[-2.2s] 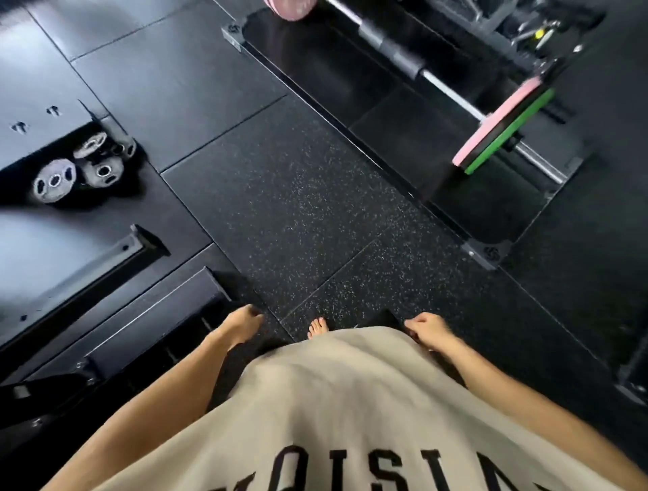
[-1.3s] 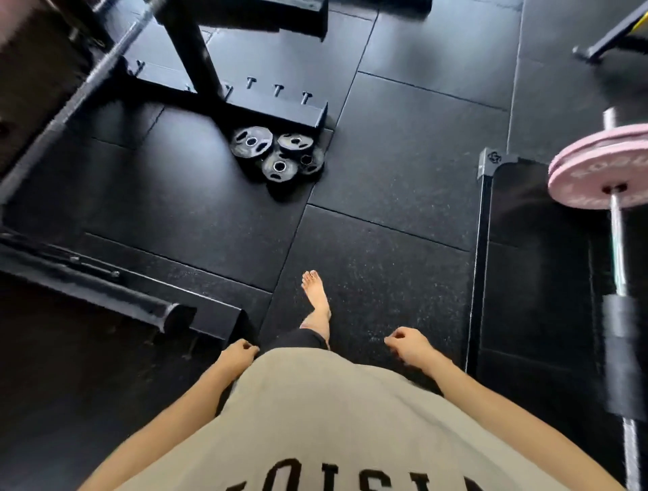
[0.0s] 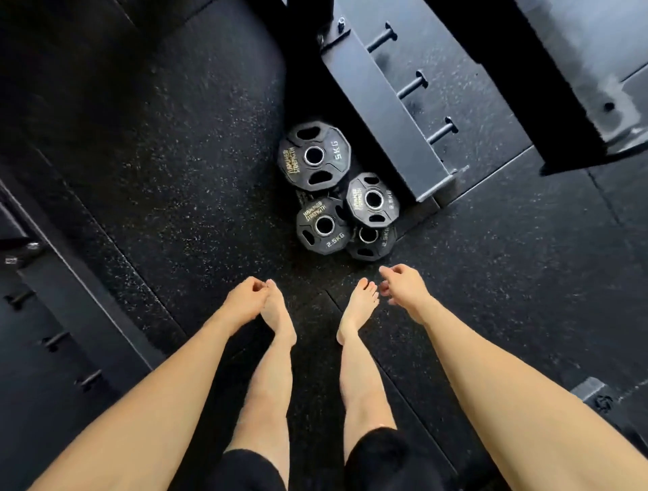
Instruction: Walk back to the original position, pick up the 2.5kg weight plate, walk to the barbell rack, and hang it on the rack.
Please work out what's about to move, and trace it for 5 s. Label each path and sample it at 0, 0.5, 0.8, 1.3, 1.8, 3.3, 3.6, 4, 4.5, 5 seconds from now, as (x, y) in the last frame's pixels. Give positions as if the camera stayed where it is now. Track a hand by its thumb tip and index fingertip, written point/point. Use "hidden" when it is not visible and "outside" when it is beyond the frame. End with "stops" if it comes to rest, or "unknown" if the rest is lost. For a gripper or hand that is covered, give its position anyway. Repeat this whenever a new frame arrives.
black 2.5kg Hammer Strength weight plate: (324, 225) (324, 225) (324, 226) (310, 244) (293, 239) hidden hidden hidden hidden hidden
left hand: (268, 286)/(267, 290) (307, 238)/(297, 235) (310, 242)/(298, 232) (286, 252)/(281, 238) (232, 243)/(233, 225) unknown
right hand: (378, 267)/(379, 278) (348, 218)/(359, 231) (344, 217)/(357, 231) (334, 242)/(338, 242) (343, 246)/(345, 241) unknown

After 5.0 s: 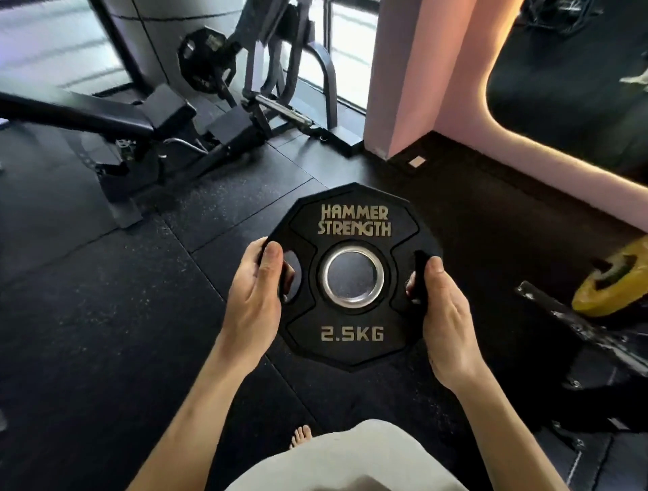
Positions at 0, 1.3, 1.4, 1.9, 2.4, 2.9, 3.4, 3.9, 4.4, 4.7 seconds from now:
black 2.5kg Hammer Strength weight plate: (352, 275) (452, 15) (467, 7) outside outside outside outside outside outside hidden
left hand: (276, 242)/(291, 266) outside/(436, 3) outside outside outside outside outside outside outside unknown
right hand: (430, 257)/(403, 294) outside/(470, 32) outside/(481, 25) outside/(568, 1) outside/(644, 6) outside outside outside unknown

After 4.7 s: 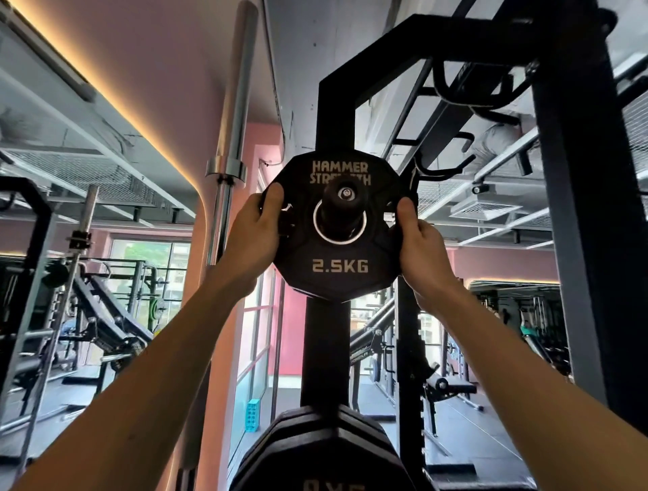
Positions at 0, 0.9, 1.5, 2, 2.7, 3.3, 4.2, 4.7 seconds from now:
black 2.5kg Hammer Strength weight plate: (339, 222) (334, 237) hidden hidden hidden hidden hidden hidden
left hand: (279, 181)/(291, 197) (287, 242)/(283, 230) outside unknown
right hand: (399, 196)/(377, 229) (393, 245)/(376, 267) outside unknown

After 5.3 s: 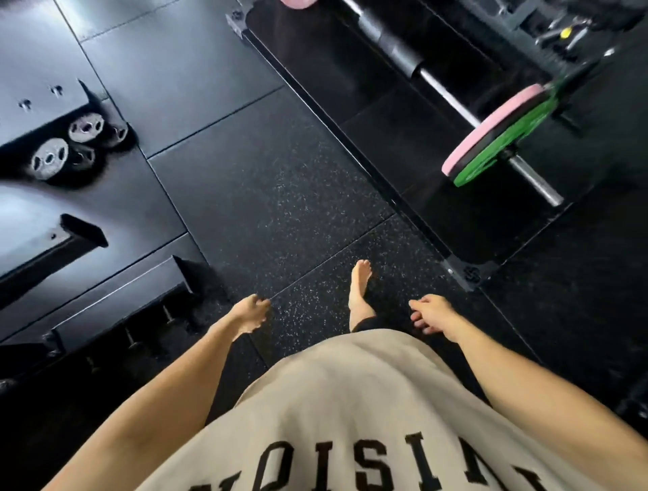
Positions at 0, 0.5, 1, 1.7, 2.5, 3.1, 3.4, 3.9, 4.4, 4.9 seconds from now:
black 2.5kg Hammer Strength weight plate: (86, 127) (86, 127) (86, 127) (86, 127) (86, 127) (86, 127) (90, 130) (64, 113) outside outside
left hand: (264, 301)/(263, 313) (247, 219)/(249, 234) (154, 131)/(158, 141) (80, 67)/(88, 79) (40, 108)/(43, 112) (63, 128)/(64, 134) (69, 131)/(69, 137) (52, 123)/(54, 129) outside outside
right hand: (410, 303)/(413, 310) (344, 149)/(350, 151) (238, 59)/(245, 63) outside (44, 47)/(50, 47) (99, 125)/(107, 126) (105, 129)/(111, 127) (69, 101)/(74, 102) outside outside

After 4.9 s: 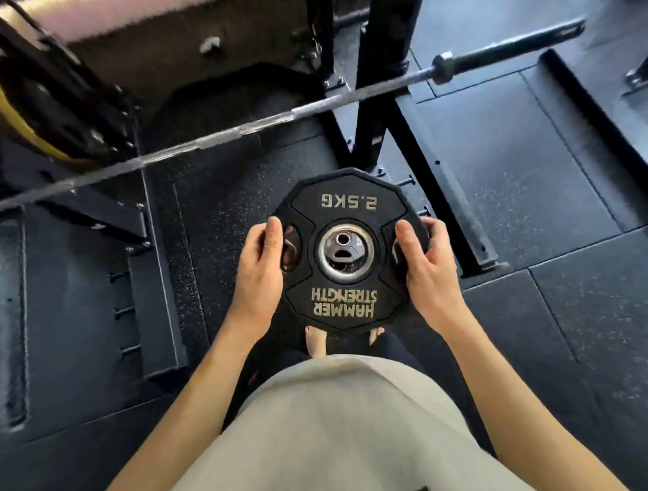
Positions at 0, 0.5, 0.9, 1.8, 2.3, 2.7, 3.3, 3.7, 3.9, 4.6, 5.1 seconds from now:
black 2.5kg Hammer Strength weight plate: (345, 251) (222, 487) outside outside outside outside outside outside outside outside outside
left hand: (272, 220)/(292, 242) outside outside unknown
right hand: (398, 222)/(402, 226) (234, 378)/(247, 355) outside outside outside outside outside outside outside outside outside

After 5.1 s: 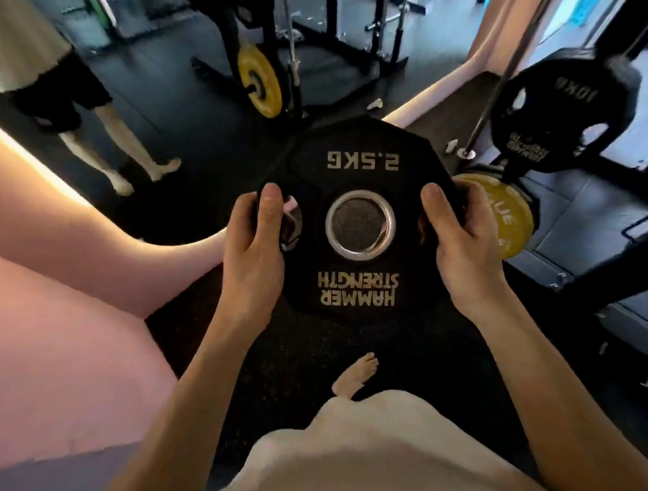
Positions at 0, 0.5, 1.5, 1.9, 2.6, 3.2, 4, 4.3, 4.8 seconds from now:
black 2.5kg Hammer Strength weight plate: (359, 225) (505, 76) outside outside hidden outside outside hidden hidden
left hand: (275, 187)/(294, 202) (446, 52)/(447, 77) outside outside unknown
right hand: (430, 183)/(428, 183) (584, 66)/(574, 91) outside unknown

